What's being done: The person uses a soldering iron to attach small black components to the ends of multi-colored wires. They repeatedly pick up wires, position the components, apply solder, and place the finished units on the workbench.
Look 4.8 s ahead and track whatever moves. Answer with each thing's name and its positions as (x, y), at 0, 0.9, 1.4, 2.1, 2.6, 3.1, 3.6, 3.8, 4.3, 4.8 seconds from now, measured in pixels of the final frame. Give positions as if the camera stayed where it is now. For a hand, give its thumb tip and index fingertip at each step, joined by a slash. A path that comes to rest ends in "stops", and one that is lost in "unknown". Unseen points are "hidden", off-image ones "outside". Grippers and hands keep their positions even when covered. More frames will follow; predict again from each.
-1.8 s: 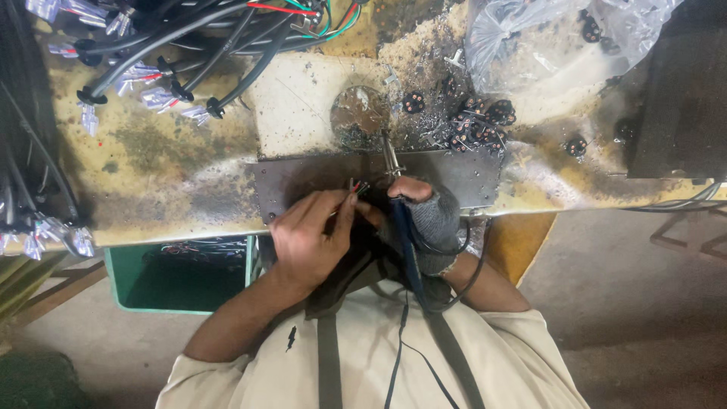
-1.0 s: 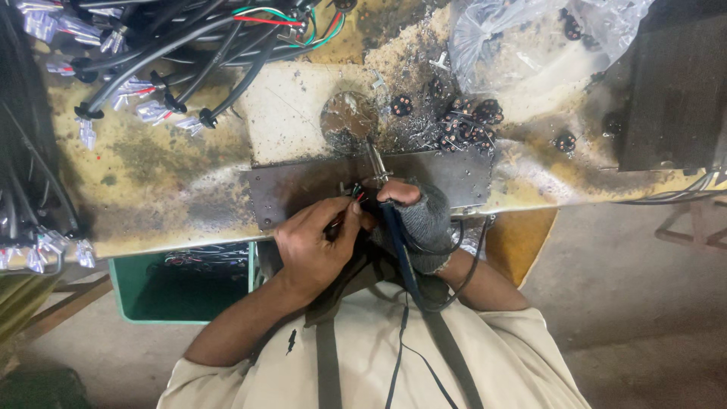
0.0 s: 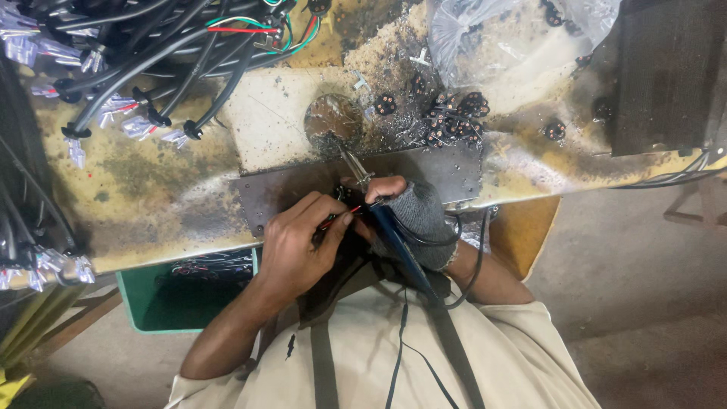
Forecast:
blue-handled soldering iron: (383, 218) (401, 223) (397, 220) (432, 236) (437, 233) (443, 249) (432, 239) (434, 235) (437, 243) (422, 220)
black cable with colored wires: (323, 229) (321, 214) (319, 216) (325, 214) (326, 213) (326, 212) (329, 208) (330, 204) stops
left hand: (348, 215)/(342, 214) (345, 199)/(334, 202) (341, 200)/(334, 201) (346, 199)/(333, 203) (346, 199)/(334, 201) (350, 195)/(335, 203) (352, 193)/(336, 199) (350, 190)/(334, 197) stops
right hand: (360, 220)/(373, 197) (370, 216)/(397, 185) (369, 206)/(381, 199) (408, 216)/(414, 219) (416, 210)/(431, 200) (425, 218)/(434, 219) (408, 227)/(418, 221) (411, 211)/(417, 204) (423, 213)/(429, 211) (407, 217)/(423, 201)

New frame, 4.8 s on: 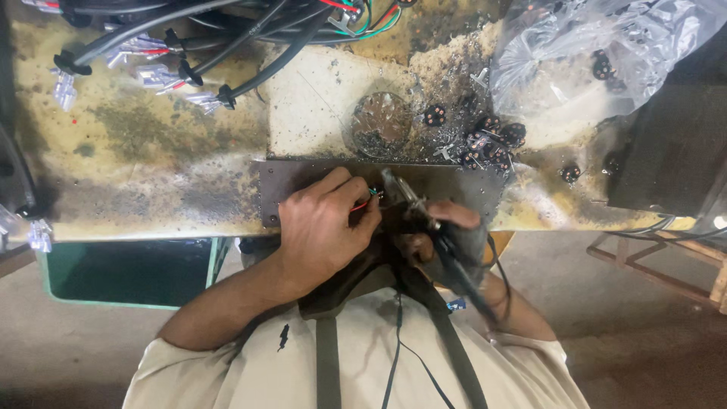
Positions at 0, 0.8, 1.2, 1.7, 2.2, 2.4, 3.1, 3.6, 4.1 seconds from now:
blue-handled soldering iron: (438, 242) (491, 124) (511, 126) (466, 210) (475, 201) (466, 221) (480, 225) (472, 234) (467, 242)
small round black connector: hidden hidden hidden hidden hidden hidden hidden (458, 194) (473, 186)
clear plastic bag: (591, 57) (630, 24) (641, 11) (616, 24) stops
right hand: (423, 236)/(443, 224) (470, 99)/(502, 91) (485, 100)/(515, 95) (471, 192)/(476, 180) (440, 176)/(475, 171) (444, 196)/(458, 186) (479, 201)/(474, 196) (478, 222)/(467, 199) (460, 211)/(460, 198)

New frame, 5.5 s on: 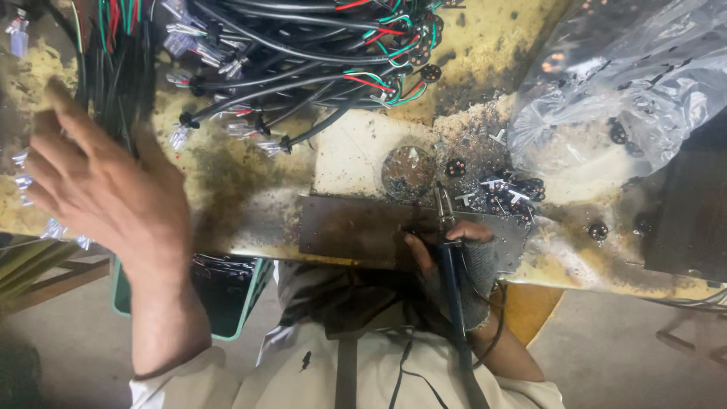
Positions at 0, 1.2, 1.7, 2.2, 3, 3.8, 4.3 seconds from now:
blue-handled soldering iron: (451, 264) (465, 264) (474, 260) (470, 263) (472, 263) (451, 276) (451, 316)
black cable with colored wires: hidden (399, 258) (400, 249) (378, 251) (368, 257) (369, 245) (375, 257)
left hand: (151, 135)/(67, 98) (406, 273)/(383, 274) (409, 257)/(396, 253) (379, 258)/(400, 235) (403, 252)/(396, 240) (396, 237)/(386, 228) (398, 253)/(391, 243)
right hand: (412, 235)/(454, 233) (415, 252)/(415, 239) (427, 243)/(467, 230) (419, 241)/(461, 231) (423, 243)/(434, 245) (407, 259)/(449, 244) (445, 279)/(463, 275)

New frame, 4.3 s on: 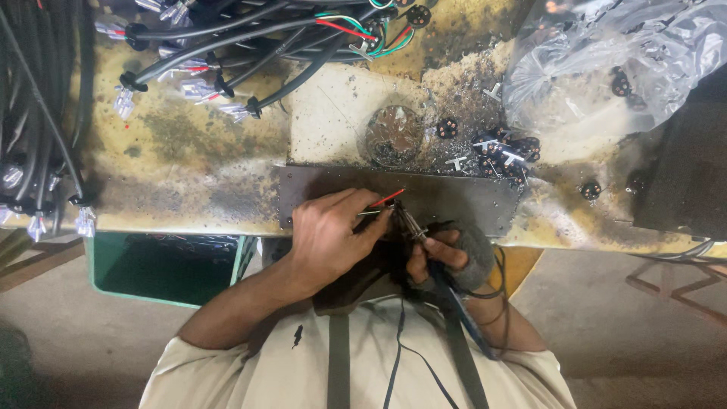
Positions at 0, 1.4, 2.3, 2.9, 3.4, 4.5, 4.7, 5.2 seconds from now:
blue-handled soldering iron: (440, 272) (460, 274) (465, 270) (448, 230) (452, 241) (455, 232) (456, 238) (457, 241)
black cable with colored wires: (361, 216) (365, 212) (367, 214) (368, 209) (365, 212) (370, 229) (370, 231) (362, 172)
left hand: (385, 211)/(377, 201) (388, 214)/(375, 203) (390, 213)/(378, 201) (386, 216)/(376, 200) (392, 213)/(375, 202) (392, 222)/(390, 213) (386, 224)/(387, 214) (377, 156)/(364, 160)
right hand: (434, 235)/(451, 230) (447, 240)/(457, 229) (447, 240)/(457, 237) (412, 211)/(439, 200) (409, 211)/(412, 208) (405, 213)/(416, 209) (408, 215)/(416, 216) (415, 214)/(459, 211)

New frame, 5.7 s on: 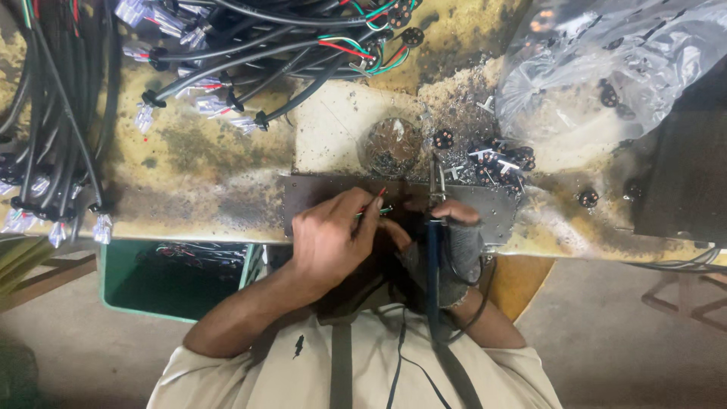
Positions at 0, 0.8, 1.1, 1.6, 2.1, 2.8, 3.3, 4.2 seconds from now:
blue-handled soldering iron: (435, 239) (422, 244) (426, 253) (429, 292) (439, 287) (441, 294) (455, 286) (515, 229)
left hand: (378, 200)/(367, 206) (373, 226)/(372, 219) (378, 223)/(370, 218) stops
right hand: (393, 221)/(425, 213) (399, 230)/(401, 213) (402, 243)/(435, 213) (427, 257)/(434, 262) (415, 257)/(424, 259) (423, 260)/(432, 263) (430, 251)/(439, 254) (488, 183)/(510, 194)

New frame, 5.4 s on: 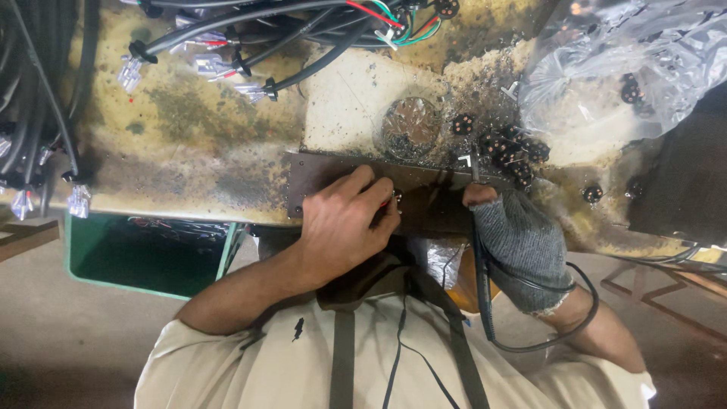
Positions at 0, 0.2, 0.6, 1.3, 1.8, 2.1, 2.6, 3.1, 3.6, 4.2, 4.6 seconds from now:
blue-handled soldering iron: (478, 239) (452, 250) (515, 222) (452, 229) (444, 225) (456, 233) (477, 232) stops
black cable with colored wires: (381, 209) (377, 214) (385, 213) (332, 230) hidden hidden hidden hidden hidden hidden hidden
black cable with colored wires: hidden hidden hidden hidden hidden outside (403, 228) (375, 220) (382, 225) (372, 226) (374, 219)
small round black connector: (395, 198) (395, 197) (401, 200) (415, 198) hidden hidden hidden hidden hidden hidden hidden
small round black connector: hidden (474, 194) hidden hidden (408, 190) (414, 195) stops
left hand: (393, 207)/(382, 201) (392, 207)/(381, 201) (395, 206)/(386, 202) (376, 227)/(372, 207) (91, 116)/(34, 105) (8, 103)/outside (397, 236)/(387, 226) (404, 214)/(399, 206) (404, 229)/(416, 215) (406, 221)/(407, 209) (407, 208)/(406, 201)
right hand: (491, 214)/(478, 194) (451, 230)/(448, 210) (469, 198)/(508, 175) (412, 193)/(457, 198) (406, 197)/(454, 192) (424, 209)/(449, 199) (428, 209)/(458, 195) (432, 201)/(474, 193) (429, 210)/(477, 195) (428, 207)/(477, 196) (426, 205)/(454, 197)

